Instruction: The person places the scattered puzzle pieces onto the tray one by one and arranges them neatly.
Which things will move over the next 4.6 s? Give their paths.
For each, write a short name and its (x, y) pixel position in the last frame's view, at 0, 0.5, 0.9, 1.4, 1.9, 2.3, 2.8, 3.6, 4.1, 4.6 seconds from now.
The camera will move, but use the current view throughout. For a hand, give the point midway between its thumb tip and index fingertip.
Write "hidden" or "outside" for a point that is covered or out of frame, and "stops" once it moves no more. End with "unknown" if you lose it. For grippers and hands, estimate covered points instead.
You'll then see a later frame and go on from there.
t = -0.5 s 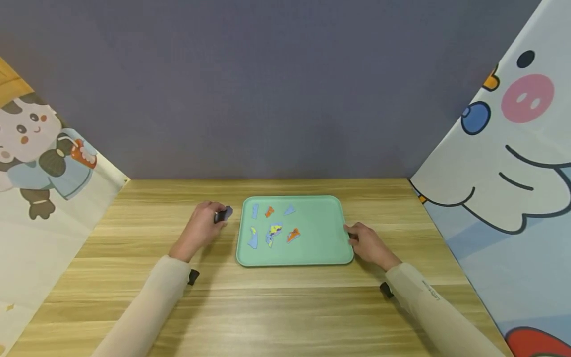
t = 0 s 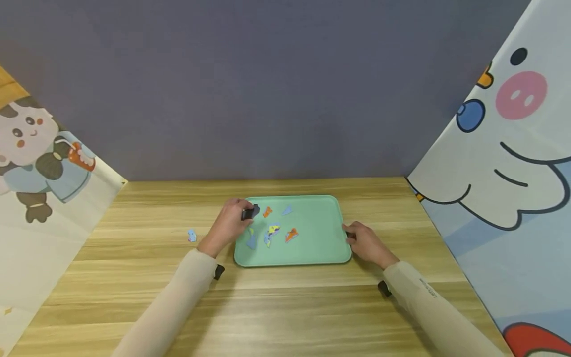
red and green puzzle piece with black back: (251, 212) (277, 211) (303, 213) (310, 210) (308, 210) stops
small light blue puzzle piece: (192, 236) (192, 236) (192, 236) (192, 236) (192, 236) (192, 236) (192, 236) (193, 232) (196, 231) (201, 226)
left hand: (254, 216) (280, 216) (305, 219) (310, 214) (306, 211) (303, 205) (243, 203) (190, 235) (193, 236) (202, 228)
right hand: (348, 233) (348, 233) (349, 233) (348, 233) (348, 234) (348, 233) (331, 201) (345, 223) stops

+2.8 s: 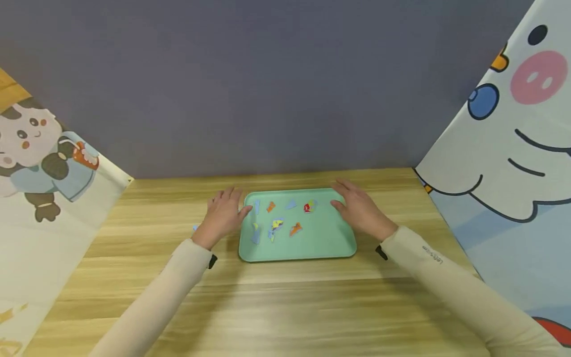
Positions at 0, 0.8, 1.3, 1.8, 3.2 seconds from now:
small light blue puzzle piece: (195, 228) (197, 228) (200, 227) (205, 222) (276, 219)
left hand: (246, 199) (195, 231) (198, 232) (207, 224) (280, 222)
right hand: (335, 195) (350, 217) stops

